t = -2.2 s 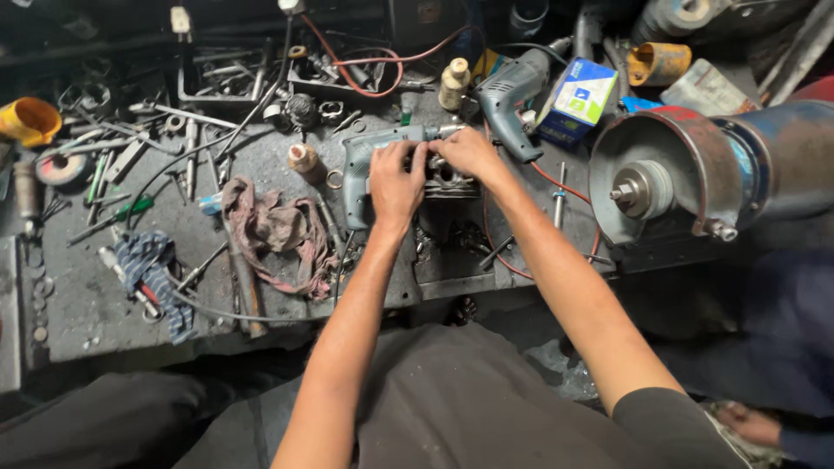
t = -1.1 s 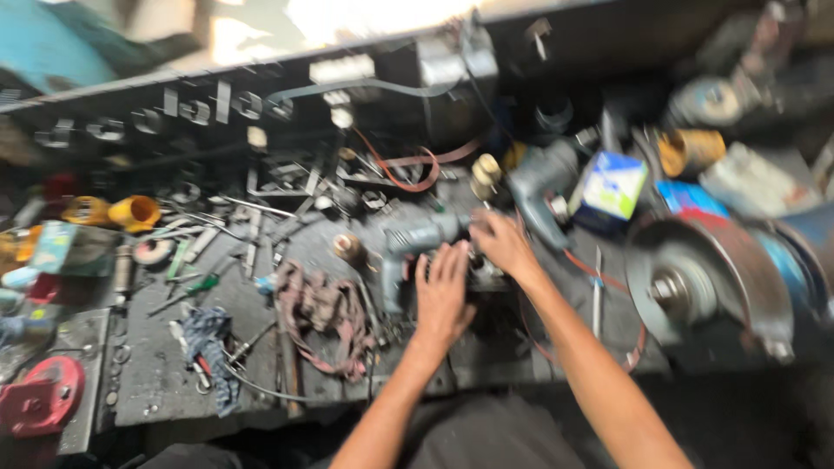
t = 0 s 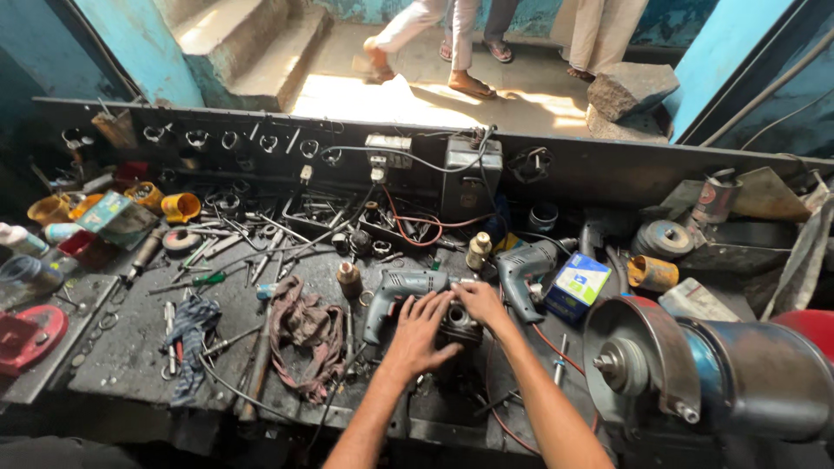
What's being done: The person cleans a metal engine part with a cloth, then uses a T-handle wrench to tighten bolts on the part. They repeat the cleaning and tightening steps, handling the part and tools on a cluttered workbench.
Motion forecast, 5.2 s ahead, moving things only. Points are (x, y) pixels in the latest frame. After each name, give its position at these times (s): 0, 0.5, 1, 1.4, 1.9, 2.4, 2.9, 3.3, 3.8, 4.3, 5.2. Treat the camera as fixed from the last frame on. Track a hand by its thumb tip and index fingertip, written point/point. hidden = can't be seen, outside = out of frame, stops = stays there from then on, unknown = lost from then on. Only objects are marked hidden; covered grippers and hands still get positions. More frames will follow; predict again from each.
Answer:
metal engine cylinder head: (457, 323) (457, 323) (467, 328) (472, 338) (472, 332) (442, 344) (419, 374) (422, 375) (430, 386) (428, 391) (435, 390)
left hand: (453, 350)/(448, 292) (452, 349)/(449, 293) (451, 355)/(455, 300) (462, 362)/(460, 305) (464, 356)/(457, 299) (416, 347)/(421, 349) (415, 398)/(417, 397) (415, 400)/(417, 398) (412, 400)/(417, 401) (414, 405)/(420, 409) (437, 422)/(432, 415)
right hand: (449, 283)/(453, 284) (450, 278)/(450, 282) (467, 289)/(470, 289) (475, 301)/(475, 303) (470, 301)/(470, 303) (462, 317)/(459, 317) (431, 382)/(432, 372) (435, 342)/(442, 344) (482, 299)/(478, 295) (470, 267)/(474, 262) (465, 412)/(474, 418)

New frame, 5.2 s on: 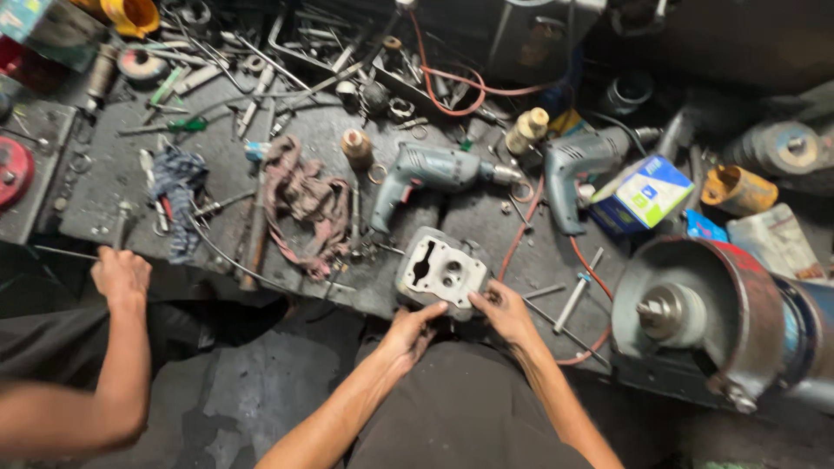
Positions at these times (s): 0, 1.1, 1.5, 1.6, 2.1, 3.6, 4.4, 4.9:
metal engine cylinder head: (443, 272) (451, 318) (456, 319) (458, 319) (468, 321) (453, 316) (448, 321) (448, 321)
dirty pink rag: (306, 203) (306, 203) (306, 203) (306, 203) (306, 203) (306, 203) (394, 281) (378, 263)
left hand: (441, 306)/(436, 294) (445, 352)/(441, 351) (408, 330)/(398, 320) (422, 314)/(415, 293) (438, 318)/(457, 282) (312, 203)/(308, 193) (388, 287)/(388, 270) (394, 326)/(393, 293)
right hand: (471, 297)/(477, 303) (487, 335)/(489, 331) (500, 310)/(510, 314) (497, 312)/(510, 316) (498, 314)/(515, 314) (488, 301)/(490, 288) (434, 289)/(410, 270) (423, 242)/(406, 242)

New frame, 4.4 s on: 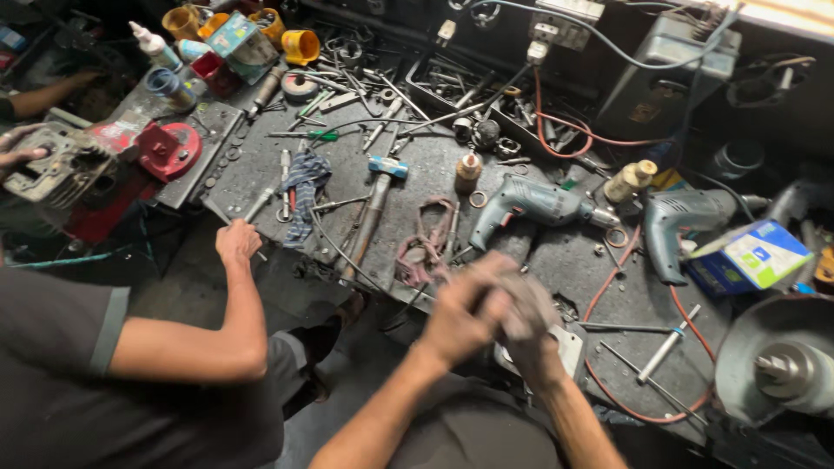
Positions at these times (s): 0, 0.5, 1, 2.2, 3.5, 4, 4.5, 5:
dirty pink rag: (502, 289) (483, 274) (431, 255) (422, 230) stops
left hand: (498, 293)/(500, 277) (489, 336)/(493, 304) (453, 282)/(456, 269) (400, 186)/(384, 170) (436, 214)/(439, 206) (440, 224)/(450, 237) (461, 237)/(474, 236) (426, 216)/(437, 215)
right hand: (527, 311)/(502, 291) (518, 267)/(500, 264) (463, 288)/(465, 250) (547, 316)/(542, 306) (584, 170)/(587, 164) (497, 243)/(490, 239) (480, 258)/(479, 243) (607, 189)/(611, 194)

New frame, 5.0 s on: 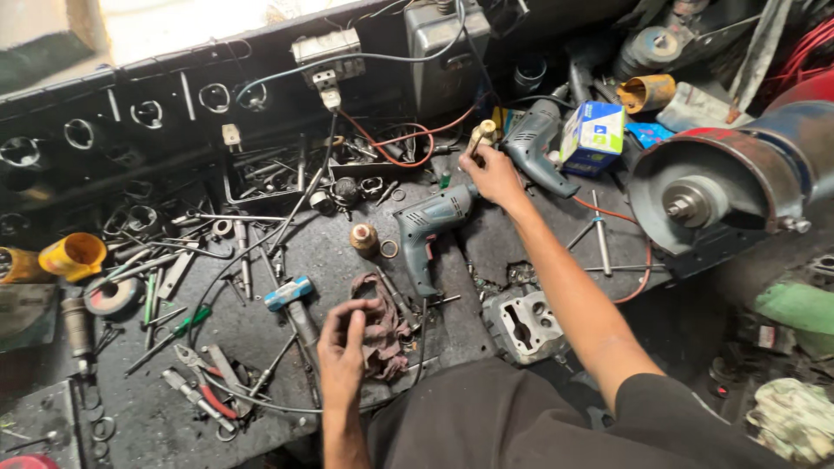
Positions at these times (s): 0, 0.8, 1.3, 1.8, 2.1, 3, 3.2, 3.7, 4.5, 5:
dirty pink rag: (380, 331) (380, 331) (380, 331) (380, 331) (367, 338) (381, 295) (381, 293) (399, 289) (403, 292) (416, 283)
small metal engine valve: hidden (395, 313) (394, 305) (349, 312) (326, 338) (393, 303) (394, 299) (397, 309) (405, 305) (403, 305)
left hand: (360, 312)/(366, 300) (383, 312)/(391, 305) (383, 308)/(390, 300) (338, 317)/(332, 313) (328, 348)/(318, 347) (407, 321)/(401, 326) (409, 321)/(405, 324) (405, 336)/(400, 340) (418, 327)/(423, 335) (416, 339)/(410, 341)
right hand: (463, 159)/(467, 160) (520, 188)/(523, 183) (494, 215)/(498, 208) (366, 318)/(366, 302) (394, 344)/(399, 325) (412, 301)/(403, 297) (417, 298)/(409, 295) (426, 293)/(416, 268) (426, 301)/(423, 280) (437, 302)/(427, 265)

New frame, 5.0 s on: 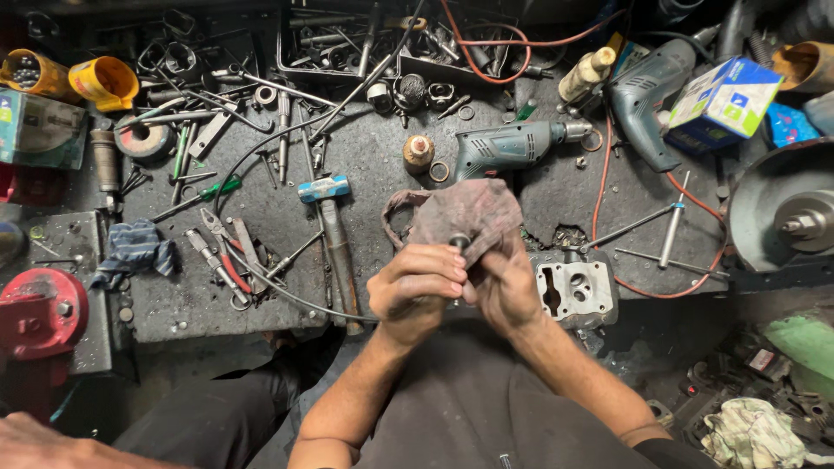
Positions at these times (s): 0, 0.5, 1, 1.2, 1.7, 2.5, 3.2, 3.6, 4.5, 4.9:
dirty pink rag: (465, 218) (456, 223) (433, 244) (421, 257) stops
small metal engine valve: (459, 244) (465, 243) hidden hidden hidden hidden hidden hidden hidden (533, 221)
left hand: (462, 284)/(456, 284) (468, 277)/(472, 287) (408, 280)/(424, 278) (394, 253)/(399, 258) (436, 226)/(442, 223) (437, 234)/(443, 233) (438, 233)/(444, 232) (439, 232)/(445, 231) (404, 224)/(407, 221) (508, 235)/(500, 235)
right hand: (487, 247)/(487, 203) (483, 251)/(488, 206) (435, 255)/(428, 219) (425, 250)/(420, 230) (657, 26)/(664, 10) (674, 7)/outside (665, 7)/outside (665, 6)/outside (700, 128)/(605, 81) (594, 229)/(531, 182)

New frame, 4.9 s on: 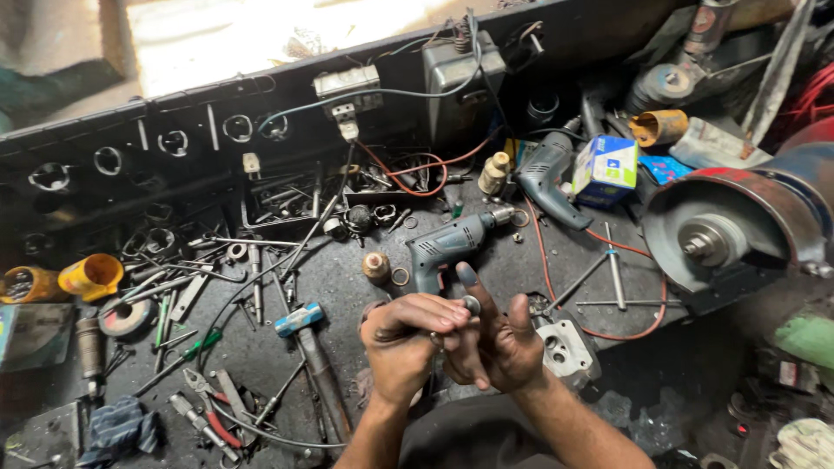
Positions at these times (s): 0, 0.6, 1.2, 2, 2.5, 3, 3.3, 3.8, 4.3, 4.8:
small metal engine valve: (468, 307) (452, 304) (455, 303) (475, 313) (482, 318) (455, 314) (465, 327) (476, 330) stops
left hand: (452, 324)/(444, 326) (450, 323)/(445, 327) (453, 327)/(430, 330) (472, 327)/(442, 327) (477, 332)/(444, 331) (433, 329)/(429, 338) (436, 337)/(434, 359) (450, 343)/(447, 358) (463, 343)/(460, 349) (470, 344)/(464, 346)
right hand: (528, 298)/(464, 273) (516, 343)/(466, 283) (477, 344)/(456, 285) (496, 363)/(490, 296) (489, 356)/(502, 278) (520, 257)/(520, 200) (505, 293)/(473, 238) (522, 296)/(474, 249) (523, 297)/(477, 251) (529, 295)/(482, 247)

